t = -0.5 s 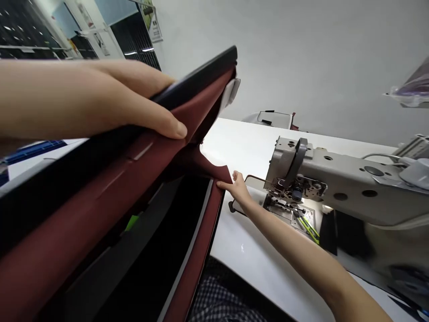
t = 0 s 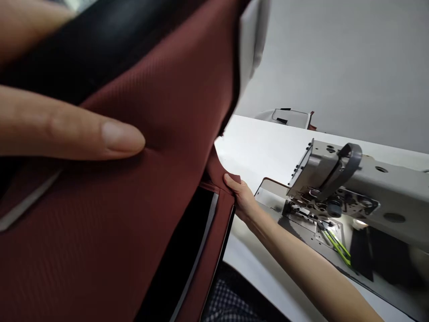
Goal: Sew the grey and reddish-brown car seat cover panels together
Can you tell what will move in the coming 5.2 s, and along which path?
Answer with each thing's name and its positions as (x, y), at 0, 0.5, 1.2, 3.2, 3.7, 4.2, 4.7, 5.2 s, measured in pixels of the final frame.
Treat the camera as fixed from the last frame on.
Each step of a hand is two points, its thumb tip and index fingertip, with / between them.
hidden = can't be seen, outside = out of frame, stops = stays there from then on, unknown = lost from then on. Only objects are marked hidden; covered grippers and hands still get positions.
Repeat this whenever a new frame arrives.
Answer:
grey and reddish-brown car seat cover: (127, 188) (167, 185) (177, 157) (213, 165) (204, 171) (202, 170) (212, 164) (207, 166)
small curved reddish-brown panel with white backing: hidden hidden hidden hidden (245, 171) (239, 168) (239, 169) (236, 171)
right hand: (225, 176)/(217, 182) (248, 199)/(243, 187) (227, 197)/(231, 193) unknown

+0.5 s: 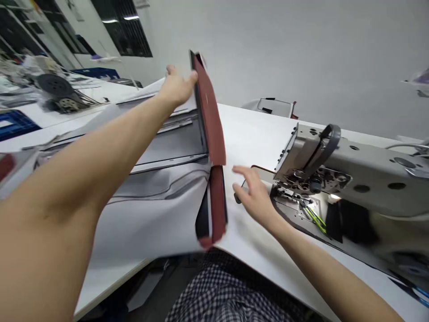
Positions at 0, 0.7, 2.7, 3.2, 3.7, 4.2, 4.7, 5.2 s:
grey and reddish-brown car seat cover: (151, 179) (159, 149) (200, 156) (191, 162) (188, 161) (199, 155) (193, 157) (191, 165)
small curved reddish-brown panel with white backing: hidden hidden hidden (234, 159) (227, 157) (228, 157) (224, 160) (229, 163)
left hand: (208, 87)/(196, 81) (230, 173)/(237, 173) unknown
right hand: (238, 185)/(232, 173) (217, 186)/(220, 182) unknown

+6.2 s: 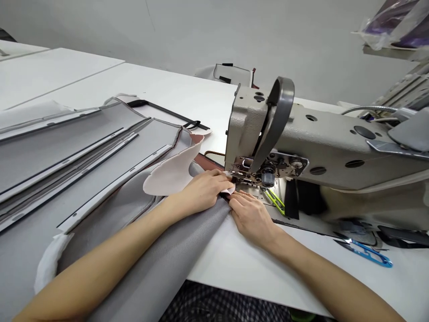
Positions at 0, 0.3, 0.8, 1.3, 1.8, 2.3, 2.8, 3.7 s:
grey and reddish-brown car seat cover: (97, 197) (101, 191) (103, 194) (97, 200) (114, 180) (115, 179) (105, 184) (69, 218)
small curved reddish-brown panel with white backing: (174, 173) (173, 173) (177, 174) (175, 173) (176, 169) (177, 172) (183, 170) (235, 196)
left hand: (215, 188)/(233, 192) (220, 190)/(235, 192) (227, 193)/(229, 198) (224, 188)/(227, 191) (228, 182)/(231, 185) (225, 189)/(229, 193) (230, 185)/(231, 190) (81, 263)/(66, 232)
right hand: (232, 205)/(229, 212) (232, 210)/(226, 212) (234, 210)/(230, 208) (238, 201)/(230, 199) (236, 202)/(231, 203) (236, 200)/(231, 197) (237, 202)/(231, 196) (239, 199)/(235, 189)

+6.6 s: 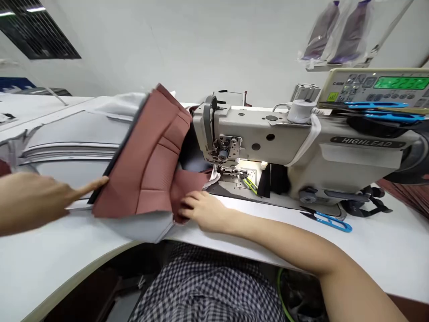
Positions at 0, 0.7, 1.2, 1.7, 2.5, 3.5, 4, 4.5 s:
grey and reddish-brown car seat cover: (114, 161) (110, 154) (127, 182) (134, 176) (131, 181) (143, 175) stops
small curved reddish-brown panel with white backing: (212, 177) (212, 177) (211, 182) (212, 177) (192, 170) (212, 174) stops
right hand: (187, 219)/(180, 218) (185, 206)/(190, 207) (191, 224)/(190, 210) (190, 220)/(187, 207) (205, 181)/(200, 179) (204, 199)/(203, 192) (208, 194)/(205, 187) (207, 197)/(205, 192)

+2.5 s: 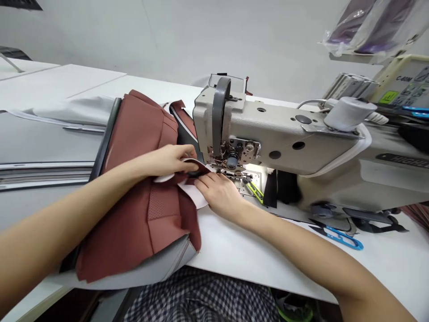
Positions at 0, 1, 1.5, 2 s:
grey and reddish-brown car seat cover: (104, 192) (122, 181) stops
small curved reddish-brown panel with white backing: (188, 174) (212, 178) stops
left hand: (195, 166)/(192, 162) (207, 186)/(209, 191) (210, 183)/(209, 188) (210, 185)/(209, 192)
right hand: (204, 188)/(197, 184) (202, 209)/(200, 199) (207, 201)/(202, 193) (206, 206)/(203, 198)

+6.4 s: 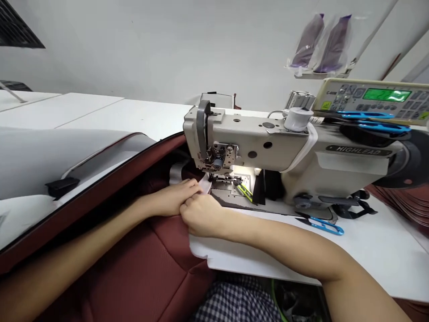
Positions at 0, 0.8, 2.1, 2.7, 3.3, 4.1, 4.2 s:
grey and reddish-brown car seat cover: (107, 215) (127, 197) (134, 199) (120, 211) (124, 201) (133, 197) (133, 198)
small curved reddish-brown panel with white backing: hidden (191, 182) (189, 168) (195, 176) stops
right hand: (187, 217)/(186, 213) (189, 237)/(185, 218) (199, 205)/(194, 196) (199, 214)/(193, 202) (194, 216)/(191, 204) (203, 210)/(197, 200) (204, 207)/(198, 198)

